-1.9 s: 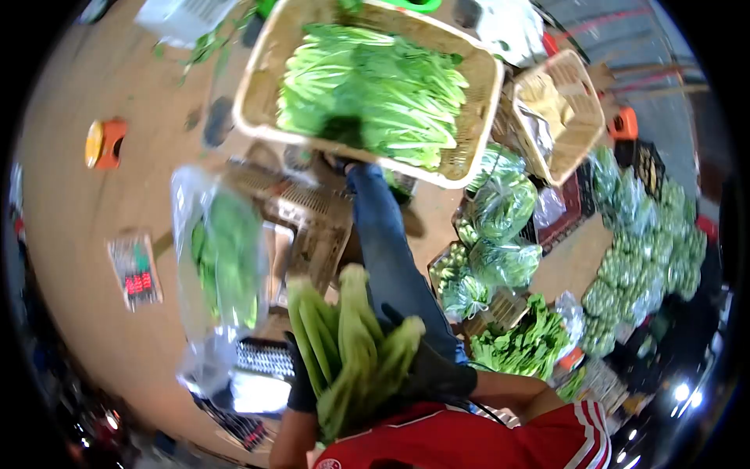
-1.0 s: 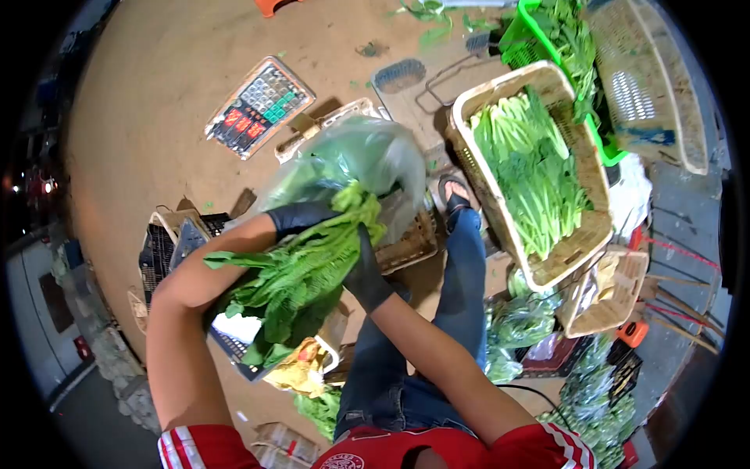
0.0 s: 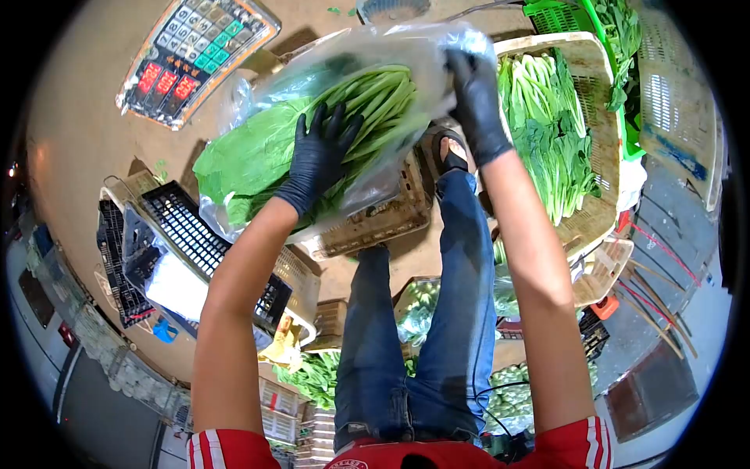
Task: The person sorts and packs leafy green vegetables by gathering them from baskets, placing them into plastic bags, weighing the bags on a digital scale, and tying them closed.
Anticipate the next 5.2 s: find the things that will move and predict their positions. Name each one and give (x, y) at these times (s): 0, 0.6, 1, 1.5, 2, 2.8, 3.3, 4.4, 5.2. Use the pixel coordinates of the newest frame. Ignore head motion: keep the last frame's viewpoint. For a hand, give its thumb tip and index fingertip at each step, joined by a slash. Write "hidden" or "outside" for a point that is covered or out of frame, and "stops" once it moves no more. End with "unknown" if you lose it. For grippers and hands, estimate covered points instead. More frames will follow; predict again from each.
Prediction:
clear plastic bag: (352, 129) (265, 252) (280, 236) (326, 195) (289, 197) (325, 193) (330, 171) stops
bunch of leafy greens: (305, 141) (338, 142) (345, 147) (338, 165) (319, 145) (330, 145) stops
bunch of leafy greens: (557, 170) (557, 170) (557, 170) (557, 170) (557, 170) (557, 170) (557, 170) (553, 185) (553, 193)
loose green leaf: hidden hidden hidden hidden hidden (209, 428) (416, 374) hidden hidden
left hand: (350, 163)/(361, 117) (346, 185)/(343, 149) (375, 219)/(383, 190) (216, 305)/(204, 298) (131, 353)/(109, 323) (190, 441)/(182, 431) (410, 378)/(413, 369) (535, 204)/(521, 212) (539, 217)/(530, 212)
right hand: (456, 54)/(451, 47) (369, 367)/(415, 303) (480, 368)/(594, 263) (628, 196)/(638, 140) (513, 348)/(682, 259) (517, 333)/(529, 301) (494, 352)/(498, 343) (558, 201)/(544, 205) (564, 210)/(551, 208)

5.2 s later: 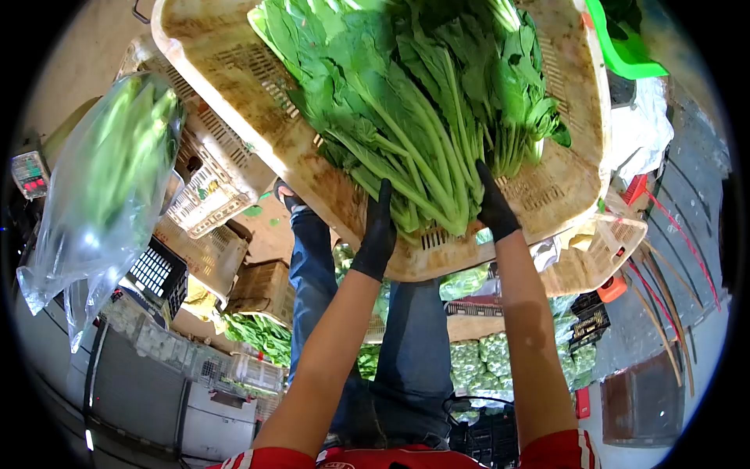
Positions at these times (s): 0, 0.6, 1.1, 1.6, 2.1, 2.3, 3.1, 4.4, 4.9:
clear plastic bag: (105, 193) (105, 193) (105, 193) (105, 193) (105, 193) (105, 193) (69, 273) (57, 290) (83, 268)
bunch of leafy greens: (410, 141) (394, 153) (363, 333) hidden (76, 262) (80, 240) (76, 253) stops
left hand: (384, 187)/(389, 175) (390, 195)/(384, 175) (382, 388)/(364, 334) unknown
right hand: (477, 168)/(460, 163) (474, 178)/(460, 166) (474, 350)/(464, 311) (201, 457)/outside (114, 282)/(118, 264) (115, 264)/(121, 245) (108, 270)/(112, 262) unknown

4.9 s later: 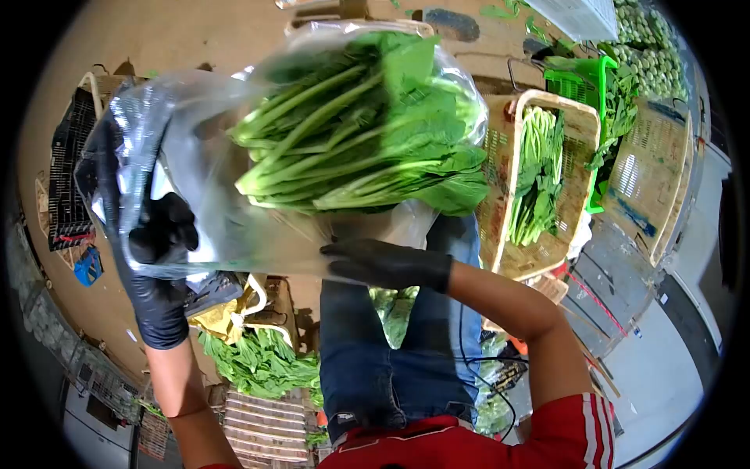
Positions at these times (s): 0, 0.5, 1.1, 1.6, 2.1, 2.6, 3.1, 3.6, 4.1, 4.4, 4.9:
clear plastic bag: (316, 158) (324, 165) (325, 156) (341, 127) (259, 192) (387, 201) (443, 195) (431, 189) (394, 136) (394, 150) (410, 159)
bunch of leafy greens: (363, 129) (363, 129) (355, 151) (343, 146) (347, 113) (367, 136) (367, 136) (367, 136) (379, 128) (389, 144) (392, 162)
left hand: (121, 234)/(126, 161) (101, 261)/(115, 190) (110, 301)/(134, 209) (59, 317)/(53, 171) (65, 371)/(50, 189) (115, 307)/(83, 187) (148, 285)/(151, 196) (219, 307)/(191, 250) (32, 151)/(56, 81) unknown
right hand: (346, 266)/(338, 251) (459, 255)/(458, 245) (523, 168)/(529, 145) (608, 160)/(624, 135) (328, 169)/(297, 124) (454, 283)/(467, 248) (485, 340)/(494, 328) (468, 197)/(482, 175) (639, 142)/(639, 160) (681, 189)/(675, 168) (615, 194)/(605, 168)

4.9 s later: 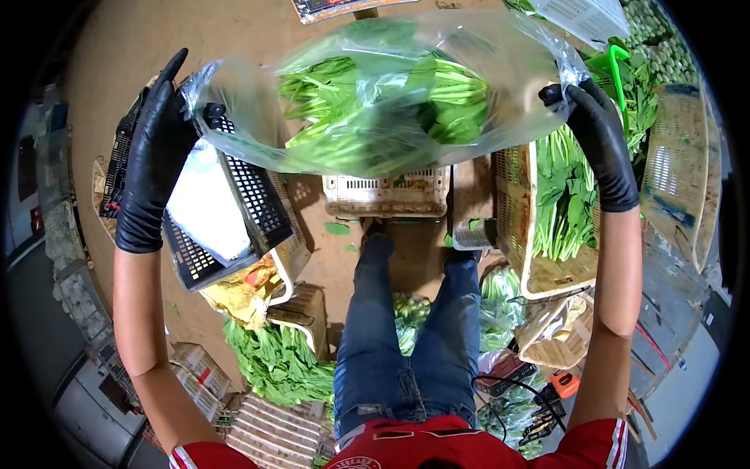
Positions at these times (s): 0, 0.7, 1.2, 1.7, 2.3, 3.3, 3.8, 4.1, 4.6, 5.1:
clear plastic bag: (381, 100) (332, 97) (338, 90) (359, 78) (369, 97) (335, 86) (299, 87) (289, 87) (296, 86) (295, 102)
bunch of leafy greens: (369, 106) (356, 95) (342, 103) (351, 70) (321, 96) (321, 96) (342, 94) (336, 95) (336, 96) (334, 110)
small leafy stalk: hidden hidden hidden hidden (279, 53) (502, 28) hidden hidden hidden hidden
left hand: (185, 103)/(189, 56) (88, 181)/(143, 115) (88, 150)/(138, 104) (100, 135)/(153, 96) (170, 85)/(186, 53) (87, 105)/(136, 57) (58, 109)/(110, 54) (83, 99)/(121, 62) (99, 96)/(133, 60) (121, 122)/(133, 97)
right hand: (579, 91)/(565, 76) (285, 116)/(286, 113) (272, 100)/(274, 94) (264, 78)/(269, 70) (257, 51)/(270, 46) (504, 73)/(495, 55) (317, 85)/(303, 54) (316, 84)/(307, 57) (331, 86)/(318, 63) (292, 60)/(293, 52)

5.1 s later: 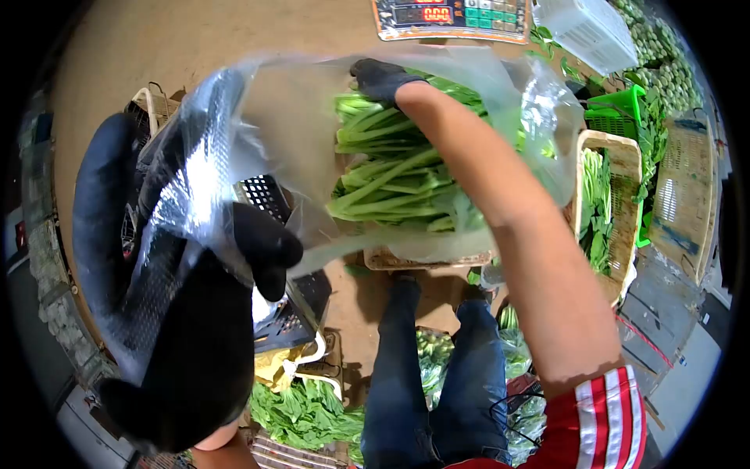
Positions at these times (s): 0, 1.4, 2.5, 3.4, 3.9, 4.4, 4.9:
clear plastic bag: (381, 152) (414, 146) (459, 165) stops
bunch of leafy greens: (404, 158) (437, 152) stops
bunch of leafy greens: hidden hidden (674, 297) (593, 249) (601, 251) (639, 257) (639, 257)
small leafy sprig: hidden hidden hidden (602, 261) (610, 268) (656, 284) hidden
left hand: (114, 330)/(122, 137) (42, 238)/(120, 107) (318, 453)/(260, 408) (595, 277)/(586, 267) (592, 279)/(584, 274) (621, 290)/(618, 285) (583, 286)/(578, 285)
right hand: (359, 86)/(357, 74) (475, 77)/(467, 57) (693, 289)/(694, 267) (597, 266)/(596, 265) (606, 273)/(602, 274) (651, 289)/(652, 281) (666, 285)/(663, 279)

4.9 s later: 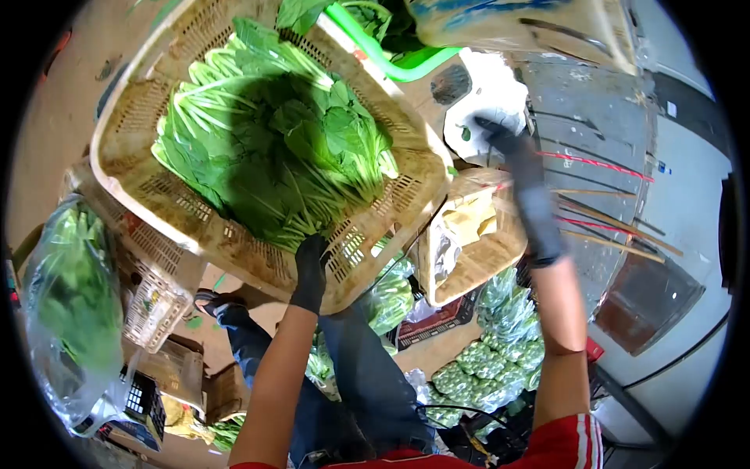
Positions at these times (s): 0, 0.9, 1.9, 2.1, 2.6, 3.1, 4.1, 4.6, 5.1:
bunch of leafy greens: (334, 147) (335, 150) (325, 156) (329, 156) (326, 157) (328, 150) (351, 191) (69, 369) (89, 440)
left hand: (316, 238)/(318, 233) (335, 195)/(340, 197) (348, 202)/(336, 196) (346, 203)/(335, 197) (336, 209)/(329, 201) (352, 201)/(332, 192) (405, 290)/(363, 255) outside (110, 432)/(110, 419)
right hand: (499, 142)/(484, 125) (368, 147)/(370, 144) (355, 211)/(361, 206) (356, 224)/(358, 220) (407, 115)/(404, 114) (365, 151)/(371, 154) (446, 247)/(443, 235) (328, 408)/(324, 334) unknown

